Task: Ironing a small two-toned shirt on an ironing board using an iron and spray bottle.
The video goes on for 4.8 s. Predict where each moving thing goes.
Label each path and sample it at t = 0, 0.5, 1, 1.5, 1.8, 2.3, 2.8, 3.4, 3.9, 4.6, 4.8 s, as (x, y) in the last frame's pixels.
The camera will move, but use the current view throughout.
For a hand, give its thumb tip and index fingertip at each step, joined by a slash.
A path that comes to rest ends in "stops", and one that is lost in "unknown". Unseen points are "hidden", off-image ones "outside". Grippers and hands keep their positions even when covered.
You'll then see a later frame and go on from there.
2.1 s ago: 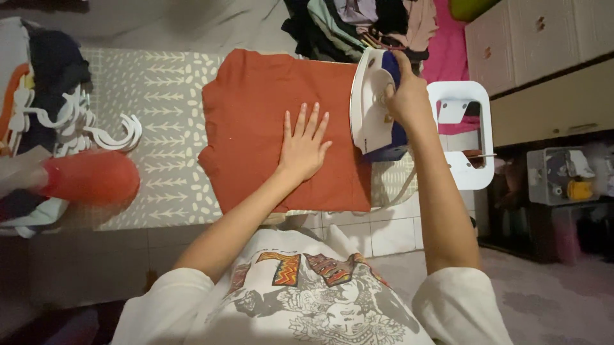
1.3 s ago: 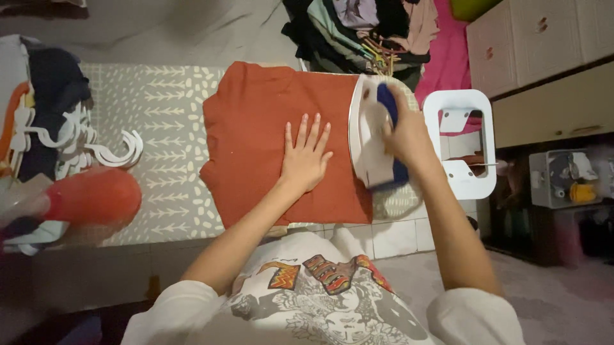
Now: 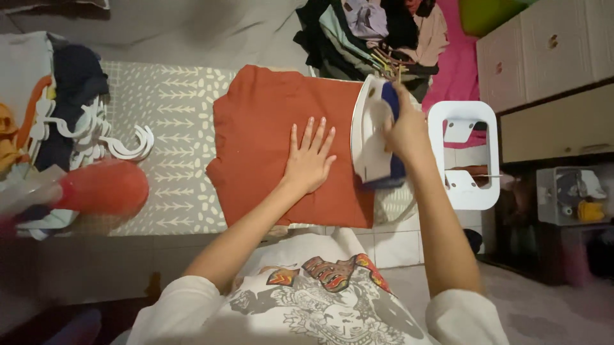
white and blue iron: (380, 133) (377, 135) (330, 165) (358, 129) (354, 120) (325, 150) (307, 140) (295, 183) (327, 199) (353, 205) (375, 165)
left hand: (334, 157)/(332, 128) (330, 158)/(328, 130) (249, 174)/(221, 151) (250, 159)/(219, 136) (244, 85)/(231, 88) (242, 83)/(229, 86) (237, 196)/(229, 201) (213, 196)/(218, 196) (192, 196)/(205, 195) (272, 185)/(252, 157) (273, 187)/(253, 158)
right hand: (389, 118)/(397, 83) (387, 119)/(394, 86) (330, 160)/(338, 145) (371, 118)/(368, 100) (361, 109)/(366, 90) (333, 144)/(327, 130) (310, 138)/(310, 122) (308, 179)/(302, 168) (338, 198)/(333, 185) (370, 204)/(363, 192) (383, 162)/(384, 143)

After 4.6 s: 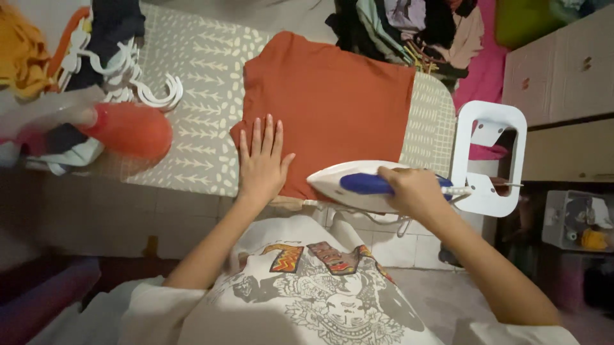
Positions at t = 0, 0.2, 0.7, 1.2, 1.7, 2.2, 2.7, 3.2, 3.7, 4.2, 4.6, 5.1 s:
white and blue iron: (370, 186) (398, 148) (370, 113) (346, 111) (331, 126) (315, 92) (311, 73) (313, 125) (291, 114) (286, 106) (284, 97) (352, 147)
left hand: (291, 155)/(276, 122) (292, 156)/(277, 124) (289, 155)/(272, 125) (289, 154)/(272, 123) (290, 153)/(271, 122) (287, 151)/(269, 120) (287, 150)/(268, 119) (274, 168)/(267, 151) (274, 171)/(268, 156) (273, 173)/(268, 157) stops
right hand: (388, 186)/(383, 174) (407, 147)/(411, 127) (377, 106)/(385, 95) (354, 101)/(359, 87) (339, 117)/(346, 104) (326, 80)/(326, 65) (320, 59)/(329, 49) (321, 121)/(324, 105) (301, 103)/(303, 91) (295, 93)/(298, 79) (295, 84)/(298, 72) (362, 145)/(364, 132)

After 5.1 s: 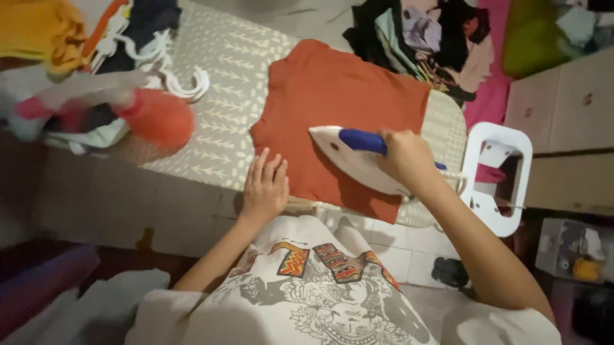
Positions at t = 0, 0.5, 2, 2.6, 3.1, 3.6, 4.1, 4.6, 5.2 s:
white and blue iron: (366, 157) (492, 197) (507, 177) stops
white plastic hanger with bow: hidden hidden hidden (435, 225) (420, 226) (417, 234) (365, 245) (483, 299) (342, 129)
left hand: (285, 179)/(283, 161) (309, 159)/(301, 128) (236, 139)/(218, 134) (242, 143)/(227, 114) (240, 140)/(224, 112) (238, 140)/(222, 111) (238, 143)/(221, 112) (242, 146)/(238, 118) (278, 145)/(294, 110)
right hand: (377, 156)/(380, 144) (493, 188)/(508, 181) (465, 204)/(480, 198) (429, 230)/(441, 222) (412, 225)/(418, 221) (414, 236)/(421, 231) (376, 244)/(375, 240) (447, 300)/(451, 289) (301, 181)/(320, 162)

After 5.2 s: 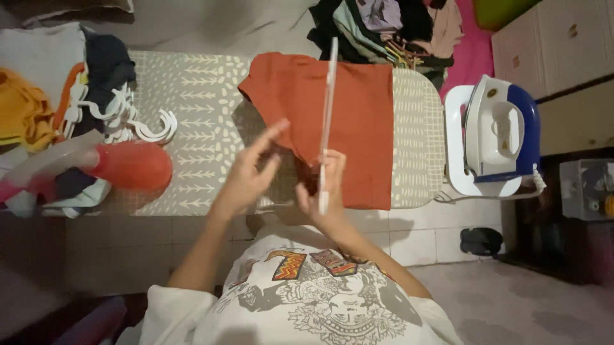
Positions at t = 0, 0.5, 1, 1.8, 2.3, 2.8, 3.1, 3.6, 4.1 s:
small rust and beige shirt: (323, 125) (342, 112) (332, 158) (313, 137) (306, 135) (324, 142) (335, 142) (326, 144) (330, 144)
white plastic hanger with bow: (328, 127) (455, 152) (451, 97) (444, 23) (426, 85) (384, 146) (395, 146) (381, 175) (318, 265)
left hand: (272, 156)/(279, 120) (260, 58)/(269, 53) (277, 71)/(278, 58) (311, 56)/(312, 46) (305, 198)/(309, 176) (305, 215)/(319, 199) (320, 227)/(325, 218) (308, 209)/(320, 209) (312, 186)/(330, 188)
right hand: (302, 184)/(315, 163) (400, 169)/(435, 142) unknown

